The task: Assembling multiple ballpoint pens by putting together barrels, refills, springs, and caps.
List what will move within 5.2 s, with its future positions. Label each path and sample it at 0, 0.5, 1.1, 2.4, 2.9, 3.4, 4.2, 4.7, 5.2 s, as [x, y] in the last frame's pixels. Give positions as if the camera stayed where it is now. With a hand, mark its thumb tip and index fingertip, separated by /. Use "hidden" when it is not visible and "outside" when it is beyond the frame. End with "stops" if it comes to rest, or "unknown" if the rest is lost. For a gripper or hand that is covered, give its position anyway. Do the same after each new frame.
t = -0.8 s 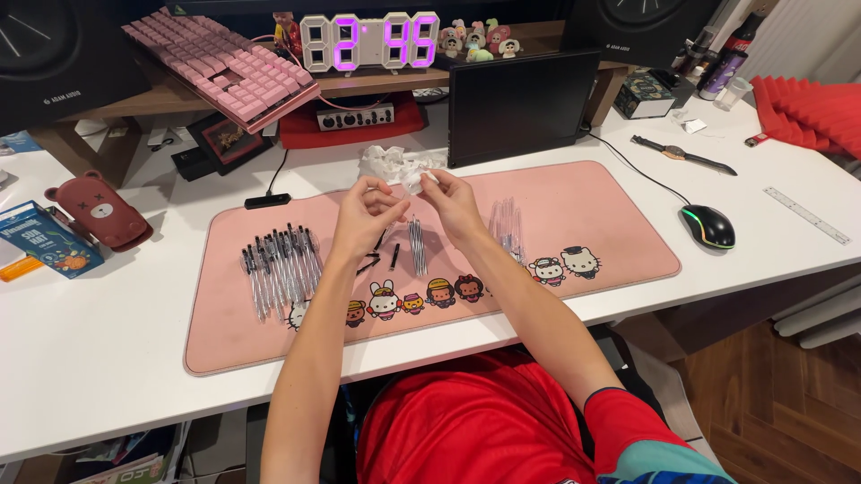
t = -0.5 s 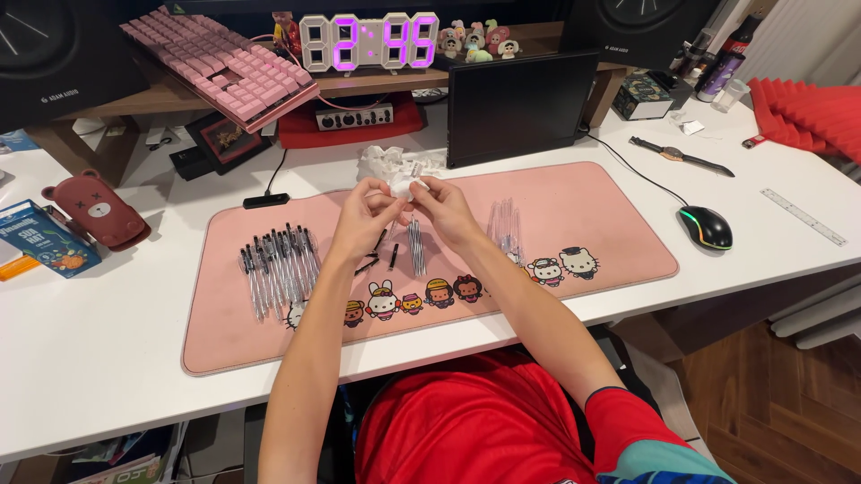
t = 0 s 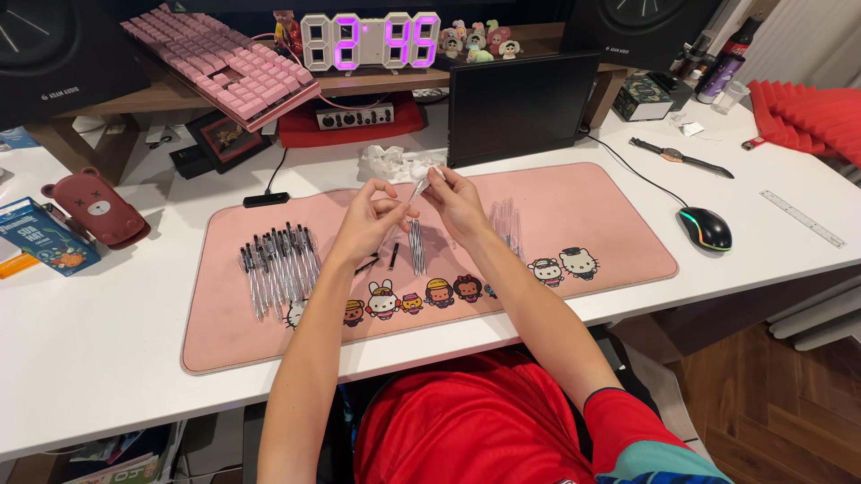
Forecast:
clear pen barrel: [404, 208] [405, 207] [398, 205] [383, 192] [379, 191] [376, 197] [395, 200] [393, 202] [383, 203]
thin pen ink refill: [417, 190] [418, 190] [417, 189] [387, 188] [383, 188] [382, 192] [402, 202] [401, 199] [401, 184]
left hand: [408, 207]/[396, 196] [406, 206]/[397, 195] [403, 205]/[386, 197] [379, 192]/[379, 181] [377, 189]/[385, 179] [379, 191]/[384, 181] [419, 218]/[414, 215] [403, 204]/[396, 197] [387, 181]/[390, 183]
right hand: [428, 169]/[421, 167] [425, 173]/[422, 168] [422, 177]/[418, 170] [448, 182]/[446, 161] [422, 234]/[428, 232] [417, 235]/[428, 228] [422, 189]/[418, 191] [409, 187]/[408, 174] [416, 186]/[402, 178]

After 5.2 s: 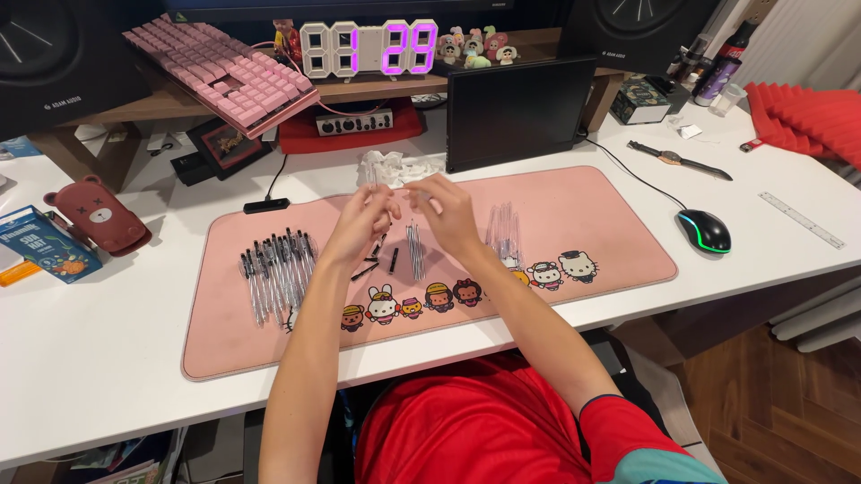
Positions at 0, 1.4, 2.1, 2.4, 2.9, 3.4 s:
clear pen barrel: [383, 211] [401, 216] [398, 213] [394, 209] [374, 208] [352, 194]
thin pen ink refill: [401, 192] [444, 172] [407, 201] [398, 202] [374, 208] [352, 194]
left hand: [387, 189]/[390, 192] [408, 215]/[417, 226] [404, 208]/[412, 221] [401, 203]/[411, 209] [373, 191]/[387, 190] [353, 188]/[354, 192]
right hand: [416, 194]/[402, 187] [454, 164]/[468, 137] [420, 182]/[409, 182] [416, 189]/[403, 176] [435, 179]/[426, 173] [421, 199]/[418, 204]

